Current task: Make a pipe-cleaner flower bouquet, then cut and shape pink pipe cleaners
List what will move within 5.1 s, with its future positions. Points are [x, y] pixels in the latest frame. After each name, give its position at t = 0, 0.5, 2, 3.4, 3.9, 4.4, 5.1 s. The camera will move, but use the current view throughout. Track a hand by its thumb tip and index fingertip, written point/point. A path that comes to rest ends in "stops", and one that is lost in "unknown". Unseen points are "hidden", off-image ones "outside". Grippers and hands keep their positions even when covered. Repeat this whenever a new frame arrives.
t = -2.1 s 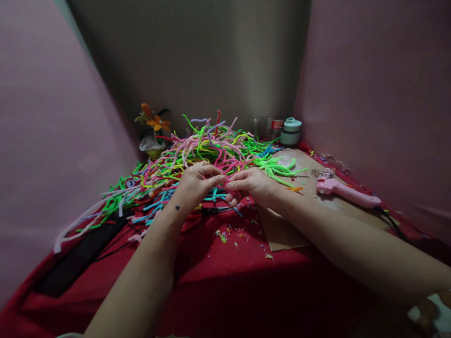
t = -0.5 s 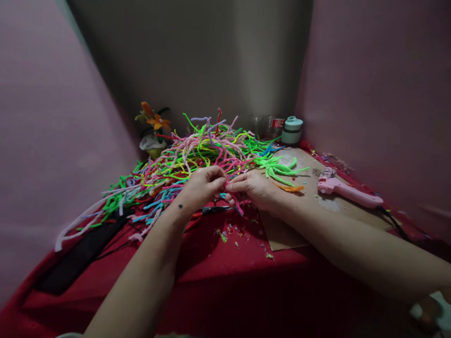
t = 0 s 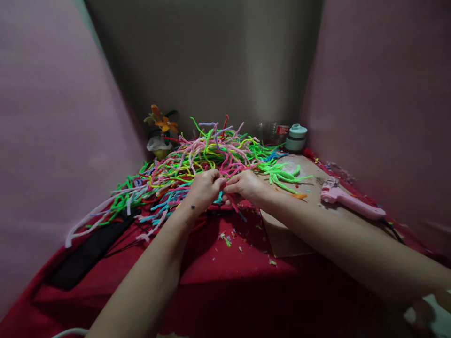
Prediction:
left hand: [225, 181]/[221, 186] [220, 181]/[218, 186] [228, 187]/[224, 194] [223, 192]/[222, 197] [223, 189]/[227, 188] [223, 183]/[224, 187] [219, 195]/[226, 198]
right hand: [224, 191]/[224, 192] [218, 186]/[219, 191] [222, 179]/[228, 181] [222, 181]/[222, 185] [227, 176]/[226, 177] [223, 179]/[225, 184] [225, 186]/[226, 191]

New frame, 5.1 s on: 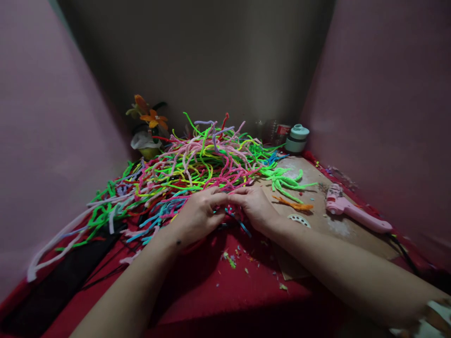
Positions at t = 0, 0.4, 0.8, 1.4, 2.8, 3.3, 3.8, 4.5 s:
pink pipe-cleaner piece: [230, 206] [229, 197] [229, 193] [225, 194] [227, 199] [229, 198] [229, 198] [222, 192]
left hand: [222, 209]/[229, 213] [226, 212]/[229, 213] [228, 204]/[233, 200] [233, 203]/[227, 184] [231, 216]/[234, 200] [226, 215]/[235, 197] [233, 214]/[230, 216] [225, 194]/[220, 201]
right hand: [228, 199]/[229, 205] [228, 199]/[228, 205] [227, 194]/[229, 198] [226, 194]/[225, 196] [226, 191]/[227, 192] [228, 189]/[229, 191] unknown

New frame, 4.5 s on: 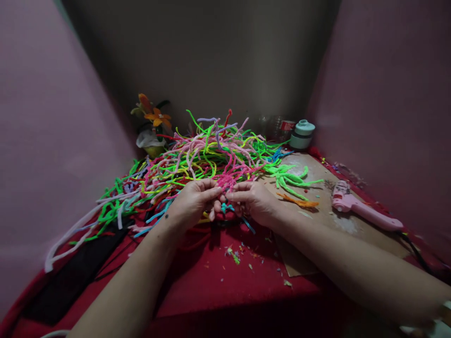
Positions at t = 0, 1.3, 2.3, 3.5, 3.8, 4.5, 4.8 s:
pink pipe-cleaner piece: [225, 189] [230, 184] [235, 188] [227, 187] [229, 188] [225, 189] [224, 189]
left hand: [228, 190]/[224, 198] [233, 191]/[230, 189] [230, 203]/[230, 209] [230, 195]/[224, 204] [233, 196]/[227, 202] [228, 196]/[228, 188] [229, 193]/[227, 193]
right hand: [226, 194]/[230, 197] [231, 186]/[234, 197] [236, 178]/[242, 185] [231, 193]/[232, 197] [232, 194]/[232, 197] [225, 193]/[229, 201] [226, 195]/[229, 202]

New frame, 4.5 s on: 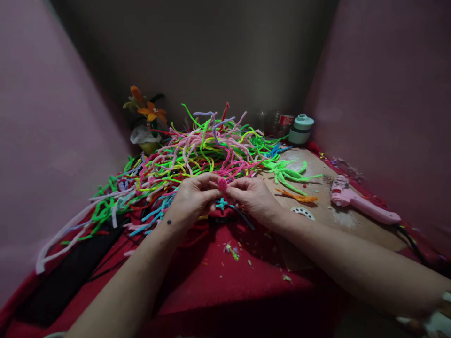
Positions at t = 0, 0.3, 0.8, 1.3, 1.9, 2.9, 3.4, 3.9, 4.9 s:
left hand: [226, 193]/[225, 184] [227, 189]/[225, 189] [226, 185]/[226, 182] [221, 193]/[217, 201] [227, 191]/[226, 194] [229, 195]/[221, 202] [228, 193]/[224, 198] [225, 195]/[221, 202] [221, 188]/[224, 190]
right hand: [222, 189]/[227, 198] [224, 191]/[227, 198] [223, 195]/[225, 201] [220, 203]/[222, 210] [222, 198]/[231, 208] [227, 189]/[233, 196] [224, 192]/[231, 187] [226, 191]/[227, 194] [229, 189]/[225, 193]

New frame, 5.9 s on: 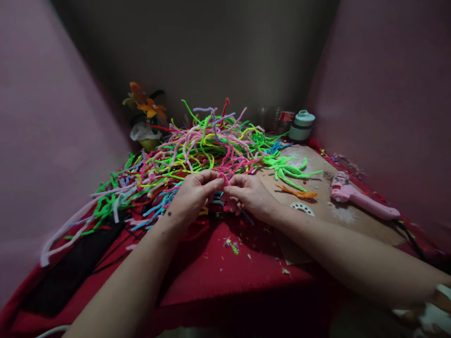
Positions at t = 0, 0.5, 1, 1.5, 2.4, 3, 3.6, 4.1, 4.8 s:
pink pipe-cleaner piece: [225, 182] [223, 187] [225, 180] [228, 174] [237, 175] [241, 171] [242, 169] [239, 170] [252, 172]
left hand: [227, 181]/[225, 184] [226, 180]/[222, 191] [224, 173]/[217, 186] [226, 188]/[225, 196] [241, 188]/[237, 195] [242, 189]/[240, 192] [237, 187]/[240, 190] [222, 194]/[218, 203] [195, 221]/[200, 208]
right hand: [223, 190]/[226, 192] [223, 196]/[227, 201] [225, 190]/[232, 196] [226, 184]/[237, 188] [232, 174]/[239, 181] [235, 173]/[245, 177] [236, 170]/[243, 177] [228, 179]/[234, 180] [242, 180]/[245, 180]

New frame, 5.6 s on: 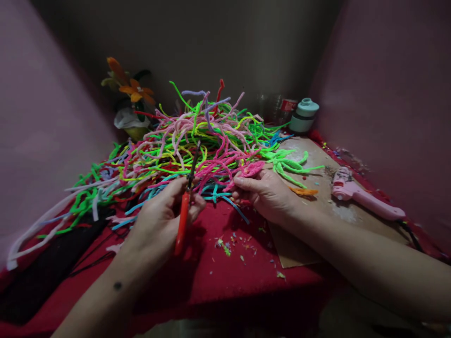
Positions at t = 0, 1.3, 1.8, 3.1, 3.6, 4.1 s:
pink pipe-cleaner piece: [246, 173] [247, 177] [246, 179] [246, 181] stops
red-handled scissors: [190, 182] hidden [208, 209] [210, 211] [199, 197] [204, 210]
right hand: [233, 180]/[235, 183] [233, 186]/[237, 189] [231, 190]/[237, 186] [232, 193]/[237, 192] [231, 189]/[235, 188] [230, 197]/[230, 197]

